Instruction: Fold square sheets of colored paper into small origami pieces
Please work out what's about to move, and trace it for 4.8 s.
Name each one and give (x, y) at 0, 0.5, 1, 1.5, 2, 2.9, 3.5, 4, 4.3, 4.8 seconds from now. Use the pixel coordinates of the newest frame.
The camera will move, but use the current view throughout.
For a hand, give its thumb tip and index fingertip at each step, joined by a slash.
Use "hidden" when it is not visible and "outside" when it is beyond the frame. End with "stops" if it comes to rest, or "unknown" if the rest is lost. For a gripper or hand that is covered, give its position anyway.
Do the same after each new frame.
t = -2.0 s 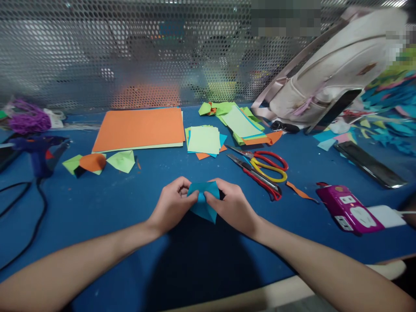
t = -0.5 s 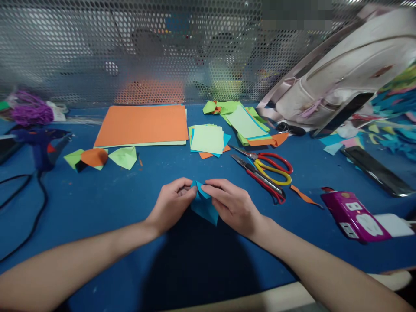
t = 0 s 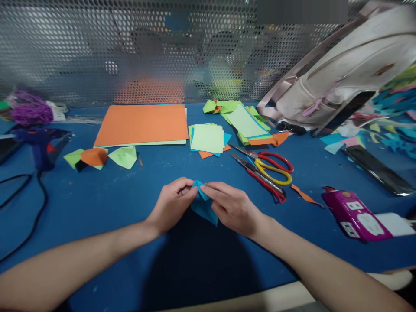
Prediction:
left hand: (198, 187)/(199, 193) (200, 190)/(203, 195) (202, 194)/(204, 197) (196, 186)/(193, 196) (194, 186)/(187, 196) (200, 186)/(200, 196) (203, 188)/(205, 192) (200, 187)/(204, 192) (200, 187)/(203, 192) (199, 186)/(202, 189)
right hand: (214, 198)/(196, 191) (209, 194)/(206, 188) (209, 192)/(204, 194) (211, 194)/(205, 186) (216, 192)/(212, 194) (215, 191)/(204, 189) (211, 194)/(204, 198) (208, 196)/(206, 202) (208, 199)/(204, 204) (209, 199)/(202, 200)

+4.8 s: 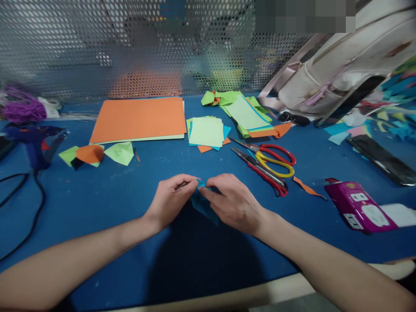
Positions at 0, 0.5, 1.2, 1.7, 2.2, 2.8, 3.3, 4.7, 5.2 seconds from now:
left hand: (198, 181)/(200, 184) (199, 184)/(199, 182) (200, 189)/(204, 187) (200, 188)/(204, 187) (200, 187)/(205, 187) (201, 189)/(203, 193) (200, 186)/(202, 192) (201, 193)/(206, 193) (198, 185)/(202, 192)
right hand: (208, 194)/(201, 195) (207, 194)/(199, 190) (207, 190)/(205, 186) (207, 190)/(203, 187) (206, 192)/(203, 193) (207, 189)/(205, 193) stops

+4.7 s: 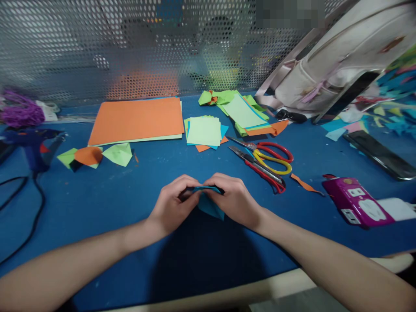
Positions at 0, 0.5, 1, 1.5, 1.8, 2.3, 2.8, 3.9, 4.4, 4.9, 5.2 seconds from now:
blue origami paper: (208, 201) (207, 200) (206, 200) (209, 202) (208, 204) (203, 188) (204, 190) (207, 201) (198, 181) (197, 181) (198, 185)
left hand: (199, 192)/(204, 191) (195, 184)/(200, 191) (198, 185)/(204, 188) (198, 190)/(203, 192) (199, 194)/(200, 197) (195, 183)/(191, 185) (198, 190)/(196, 189) (199, 197)/(196, 196) (199, 184)/(191, 177) (204, 186)/(201, 177) (206, 186)/(203, 179)
right hand: (205, 189)/(202, 192) (206, 189)/(203, 194) (205, 189)/(202, 194) (208, 189)/(203, 195) (210, 192)/(200, 195) (212, 186)/(204, 179) (209, 187)/(203, 182) (207, 191)/(204, 201) (205, 188)/(210, 160) (207, 187)/(205, 165) (211, 183)/(206, 167)

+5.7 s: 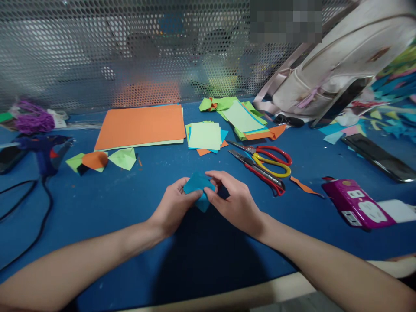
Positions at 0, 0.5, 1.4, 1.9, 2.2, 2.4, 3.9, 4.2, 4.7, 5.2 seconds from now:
blue origami paper: (200, 190) (204, 193) (204, 196) (204, 193) (204, 193) (205, 194) (206, 194) (203, 196) stops
left hand: (206, 189)/(203, 185) (206, 191)/(201, 190) (201, 184)/(207, 183) (204, 189)/(203, 184) (204, 187)/(203, 185) (205, 190)/(204, 187) (204, 183)/(204, 193) (201, 182)/(203, 194) (198, 182)/(206, 188) (198, 182)/(206, 188)
right hand: (209, 188)/(204, 176) (210, 186)/(206, 187) (216, 185)/(201, 188) (216, 185)/(200, 184) (209, 187)/(202, 180) (209, 186)/(203, 182) (216, 183)/(206, 185) (212, 185)/(203, 185) (212, 189)/(201, 187) (215, 190)/(200, 192)

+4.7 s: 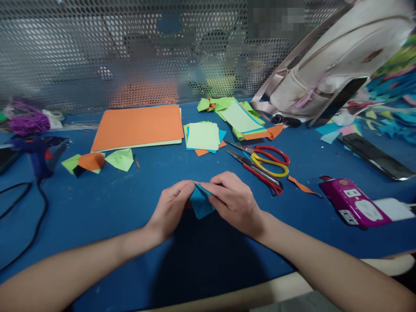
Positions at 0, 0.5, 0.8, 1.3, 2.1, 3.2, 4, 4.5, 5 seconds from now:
left hand: (196, 183)/(204, 189) (196, 183)/(204, 189) (196, 182)/(204, 186) (199, 185)/(201, 186) (196, 188)/(199, 190) (202, 196)/(200, 194) (200, 191)/(205, 190) (197, 188)/(202, 187) (198, 192)/(201, 188)

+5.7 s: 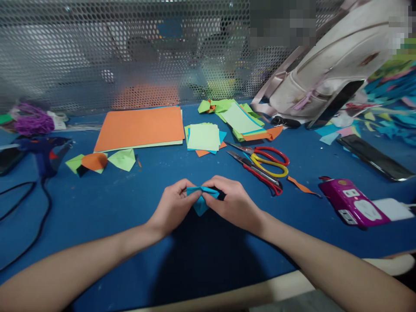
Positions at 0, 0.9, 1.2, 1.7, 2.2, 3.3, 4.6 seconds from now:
blue origami paper: (202, 198) (203, 199) (205, 201) (203, 193) (205, 197) (205, 199) (188, 169)
left hand: (202, 190)/(197, 196) (201, 191)/(197, 197) (201, 190)/(199, 200) (197, 185)/(202, 189) (200, 192)/(203, 195) (201, 191)/(203, 197) (186, 160)/(191, 170)
right hand: (205, 193)/(201, 193) (206, 188)/(200, 191) (206, 188)/(201, 193) (207, 190)/(203, 182) (209, 192)/(202, 184) (205, 189)/(203, 188) (197, 169)/(194, 157)

